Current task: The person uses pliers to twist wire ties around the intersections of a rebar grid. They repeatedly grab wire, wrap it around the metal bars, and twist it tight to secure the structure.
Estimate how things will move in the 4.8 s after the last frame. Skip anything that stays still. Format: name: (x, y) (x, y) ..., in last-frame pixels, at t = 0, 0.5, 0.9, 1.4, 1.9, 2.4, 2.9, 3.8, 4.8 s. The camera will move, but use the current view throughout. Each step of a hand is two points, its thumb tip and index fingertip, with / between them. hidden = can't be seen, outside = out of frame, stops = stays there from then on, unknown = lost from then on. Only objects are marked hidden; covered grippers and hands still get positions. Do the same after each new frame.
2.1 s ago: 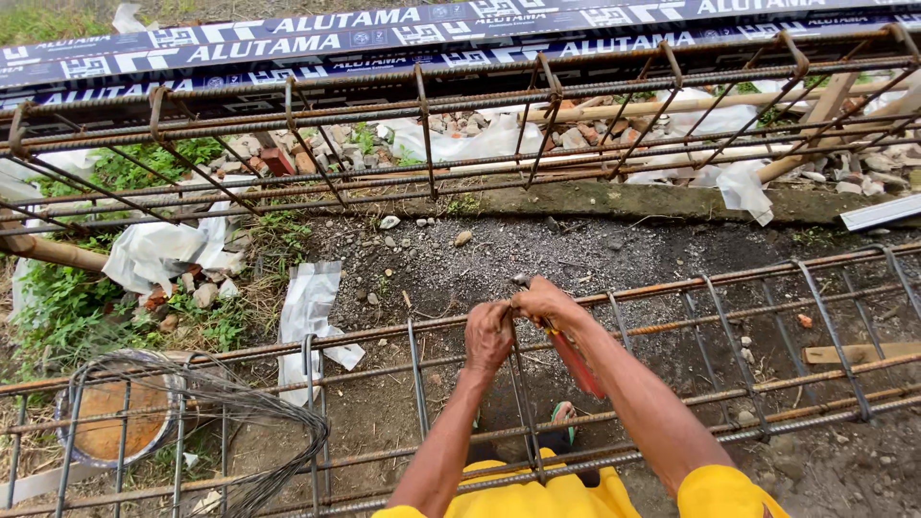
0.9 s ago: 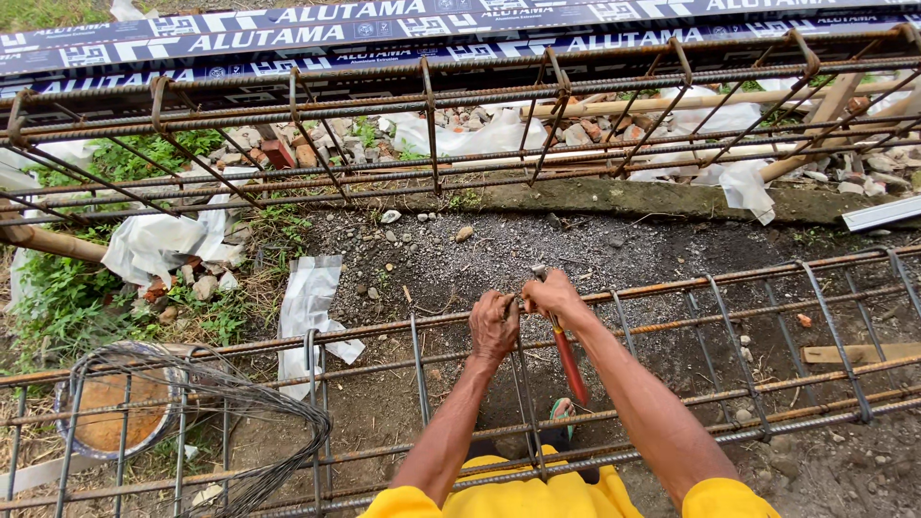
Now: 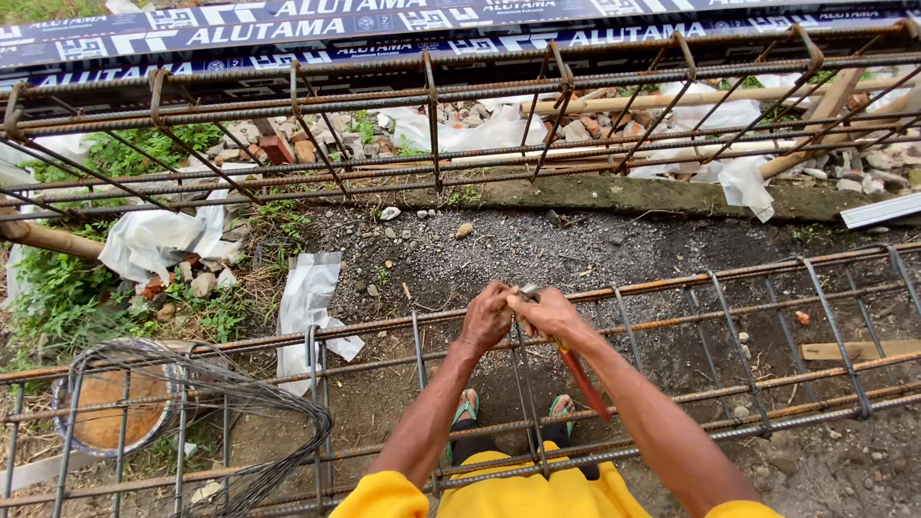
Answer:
red-handled pliers: (561, 345) (549, 374) (571, 331) (603, 271) (566, 258) (562, 276) (575, 270) (587, 277) (601, 289)
left hand: (512, 299)/(516, 301) (512, 283)/(513, 297) (519, 286)/(517, 289) (515, 291)/(511, 283) (511, 289)/(504, 280) (546, 311)/(551, 264) (570, 287)/(563, 269) (589, 289)/(581, 260) (604, 299)/(598, 294)
right hand: (510, 298)/(519, 321) (553, 319)/(540, 334) (556, 350)/(560, 355) (632, 281)/(611, 281) (591, 267)/(574, 263) (580, 289)/(587, 284) (604, 260)/(580, 252) (606, 281)/(616, 273) (613, 298)/(624, 290)

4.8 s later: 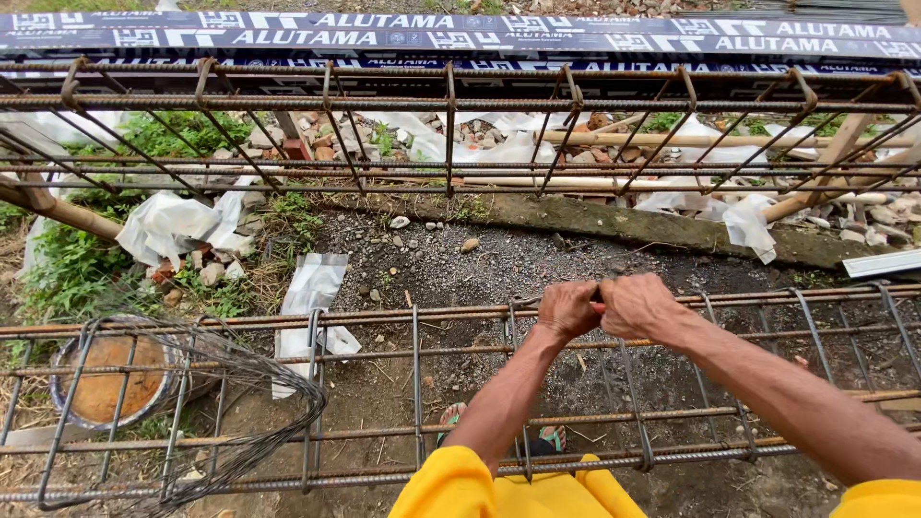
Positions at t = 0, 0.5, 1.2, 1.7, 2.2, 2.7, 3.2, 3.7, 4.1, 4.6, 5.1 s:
red-handled pliers: (596, 301) (599, 345) (541, 402) (515, 433) (538, 448) (526, 453) (352, 409) (311, 415) (315, 435) (328, 447) (520, 484)
bundle of tie wire: (249, 366) (249, 366) (249, 366) (249, 366) (249, 366) (273, 370) (248, 389) (235, 406) (224, 421) (193, 436) outside
left hand: (598, 311)/(593, 306) (601, 360)/(596, 356) (438, 426)/(424, 397) (417, 430)/(411, 421) (383, 428)/(373, 412) (325, 406)/(308, 403) (296, 430)/(286, 431) (280, 450)/(265, 455) (268, 456)/(257, 461) (252, 452)/(236, 470) outside
right hand: (607, 310)/(618, 303) (611, 353)/(625, 357) (532, 418)/(541, 419) (514, 455)/(524, 445) (523, 458)/(535, 457) (504, 450)/(514, 445) (330, 415)/(337, 418) (284, 402)/(292, 417) (292, 438)/(296, 427) (305, 440)/(306, 434) (532, 445)/(529, 451)

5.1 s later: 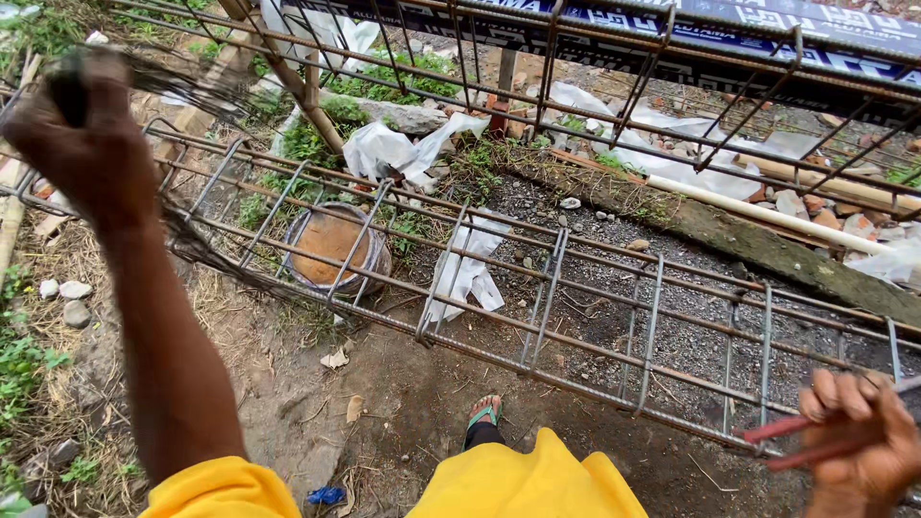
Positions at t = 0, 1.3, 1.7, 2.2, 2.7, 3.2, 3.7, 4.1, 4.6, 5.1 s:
red-handled pliers: (849, 429) outside (780, 404) (678, 442) (690, 497) (701, 416) (731, 394) (707, 470) (742, 432) (683, 335)
bundle of tie wire: (129, 115) (342, 240) (338, 229) stops
single strand of tie wire: hidden hidden hidden (658, 374) (585, 315) (666, 413) hidden hidden hidden hidden
left hand: (103, 50)/(121, 110) (398, 260)/(362, 243) (569, 324)/(576, 320) (645, 376)/(659, 361) (580, 314)/(592, 312) (669, 425)/(675, 432) (629, 416)/(634, 426) (629, 416)/(621, 414) (646, 412)/(622, 414) (631, 292)/(637, 288)
right hand: (887, 392)/(872, 399) outside (714, 377)/(706, 381) (665, 418)/(664, 401) (682, 496)/(670, 490) (686, 409)/(669, 409) (704, 386)/(696, 383) (685, 440)/(684, 436) (722, 404)/(713, 397) (675, 316)/(673, 310)

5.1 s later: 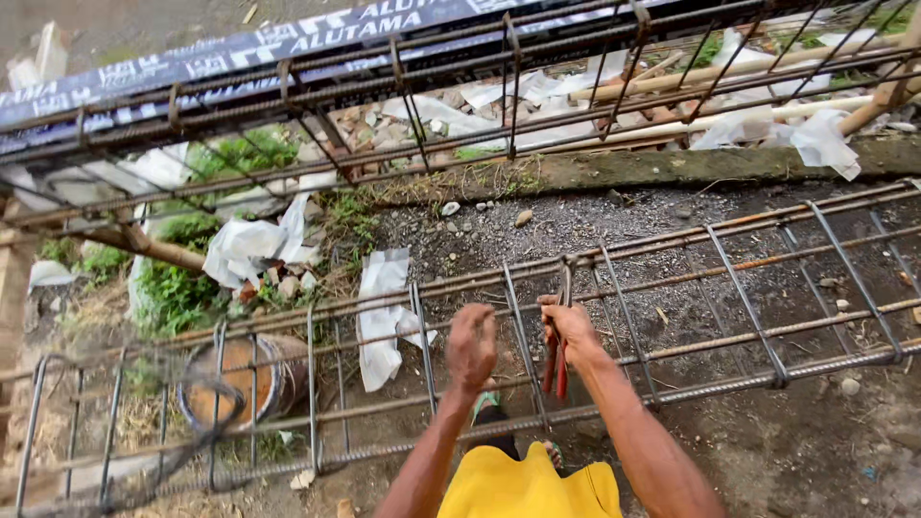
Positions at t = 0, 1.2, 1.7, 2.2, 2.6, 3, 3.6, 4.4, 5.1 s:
red-handled pliers: (558, 324) (539, 310) (539, 303) (536, 293) (523, 283) (527, 283) (528, 288) (539, 286) (538, 258)
single strand of tie wire: hidden (506, 259) (507, 251) (490, 266) (490, 291) (495, 276) (507, 278) (505, 264) (505, 254)
left hand: (488, 319)/(493, 311) (507, 248)/(506, 258) (501, 244)/(505, 248) (487, 281)/(482, 280) (490, 299)/(495, 315) (503, 296)/(492, 290) (496, 285)/(494, 287) (494, 278)/(497, 261) (514, 270)/(511, 269)
right hand: (544, 311)/(542, 303) (521, 302)/(521, 300) (521, 294)/(515, 291) (511, 275)/(514, 287) (504, 273)/(519, 277) (506, 273)/(519, 276) (507, 275)/(513, 280) (518, 282)/(521, 290) (521, 266)/(523, 272)

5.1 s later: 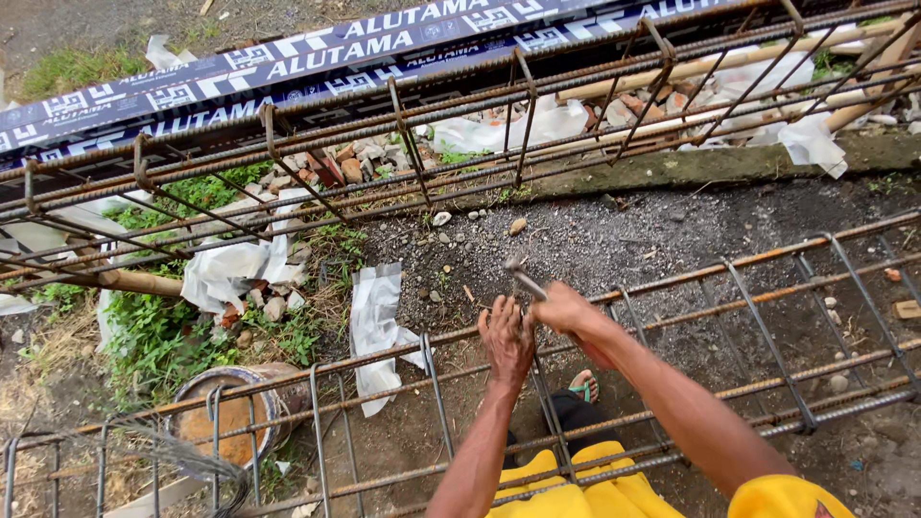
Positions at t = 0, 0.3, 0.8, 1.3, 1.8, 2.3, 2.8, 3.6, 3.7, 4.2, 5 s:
red-handled pliers: (555, 307) (543, 304) (565, 320) (549, 281) (588, 330) (606, 266) (653, 251) (564, 256) (565, 256) (574, 277) (569, 258)
left hand: (528, 316)/(523, 312) (528, 315)/(528, 314) (526, 313)/(524, 310) (523, 308)/(522, 316) (520, 300)/(519, 304) (515, 293)/(520, 300) (509, 292)/(513, 294) (508, 289)/(509, 284) (511, 288)/(513, 283) (565, 313)/(552, 278) (568, 295)/(555, 282)
right hand: (538, 316)/(540, 321) (530, 318)/(530, 314) (566, 327)/(565, 330) (536, 290)/(531, 290) (611, 328)/(569, 317) (620, 275)/(606, 278) (666, 260)/(645, 265) (571, 271)/(562, 269) (571, 268)/(567, 269) (574, 313)/(569, 299) (581, 264)/(578, 242)

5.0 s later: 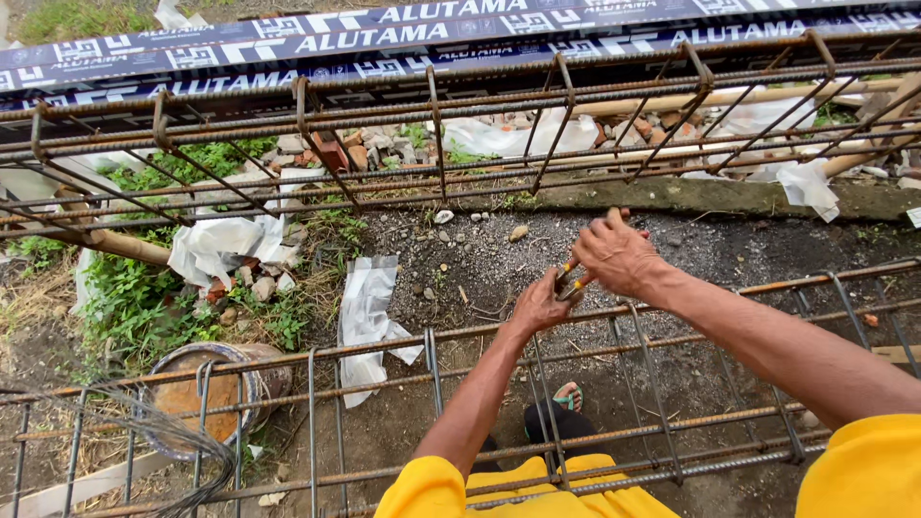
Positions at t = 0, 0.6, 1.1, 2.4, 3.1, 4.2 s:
red-handled pliers: (584, 269) (590, 277) (586, 287) (618, 305) (587, 512) outside
left hand: (579, 305)/(567, 291) (572, 302)/(573, 281) (589, 302)/(582, 261) (615, 323)/(612, 313) (576, 503)/(560, 494) outside
right hand: (595, 276)/(595, 254) (599, 285)/(582, 267) (603, 292)/(619, 291) (643, 323)/(638, 306) outside/(581, 493) outside

